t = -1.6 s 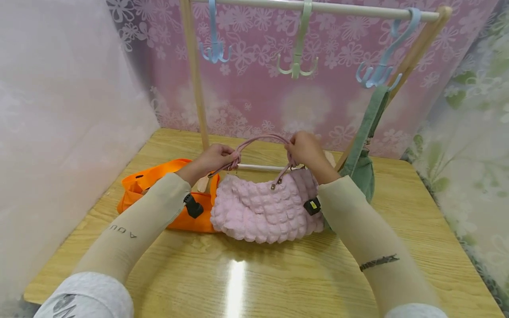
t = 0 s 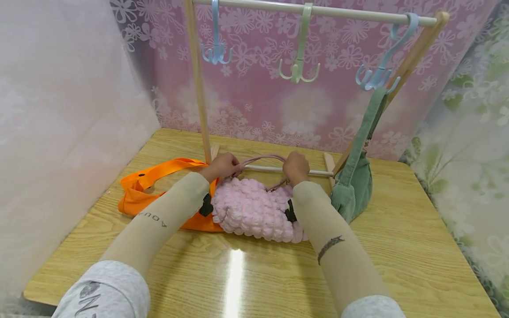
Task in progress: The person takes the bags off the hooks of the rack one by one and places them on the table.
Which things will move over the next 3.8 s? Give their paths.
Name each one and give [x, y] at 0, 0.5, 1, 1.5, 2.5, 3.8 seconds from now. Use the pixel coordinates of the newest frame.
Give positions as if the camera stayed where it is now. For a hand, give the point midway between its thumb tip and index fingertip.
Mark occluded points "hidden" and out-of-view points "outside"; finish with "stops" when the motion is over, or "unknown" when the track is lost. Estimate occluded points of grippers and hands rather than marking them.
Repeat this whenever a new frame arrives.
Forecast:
pink quilted handbag: [257, 211] [256, 212] [256, 213] [258, 215] [271, 216] [271, 216]
left hand: [246, 171] [246, 173] [246, 174] [246, 171] [272, 132] [338, 66]
right hand: [293, 166] [290, 169] [291, 169] [288, 170] [287, 132] [378, 104]

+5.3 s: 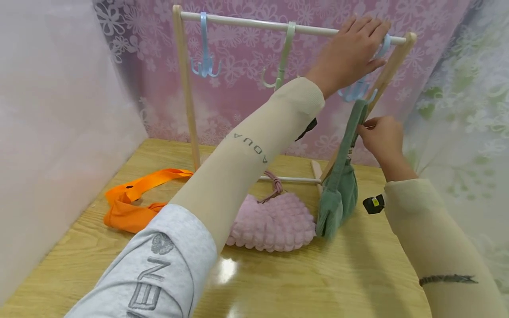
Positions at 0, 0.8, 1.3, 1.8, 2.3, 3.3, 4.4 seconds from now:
green shoulder bag: [338, 198] [339, 199] [341, 190] [340, 188] [342, 184] [350, 170] [356, 176]
right hand: [363, 127] [359, 127] [364, 113] [367, 106] [373, 100] [383, 74] [417, 65]

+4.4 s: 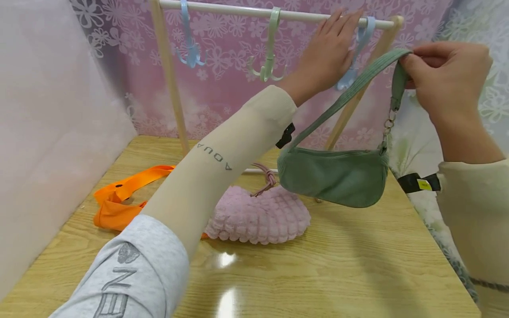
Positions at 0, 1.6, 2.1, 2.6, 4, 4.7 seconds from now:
green shoulder bag: [334, 177] [359, 197] [365, 202] [363, 237] [334, 227] hidden
left hand: [361, 31] [362, 153] [381, 172] [369, 182] [313, 172] unknown

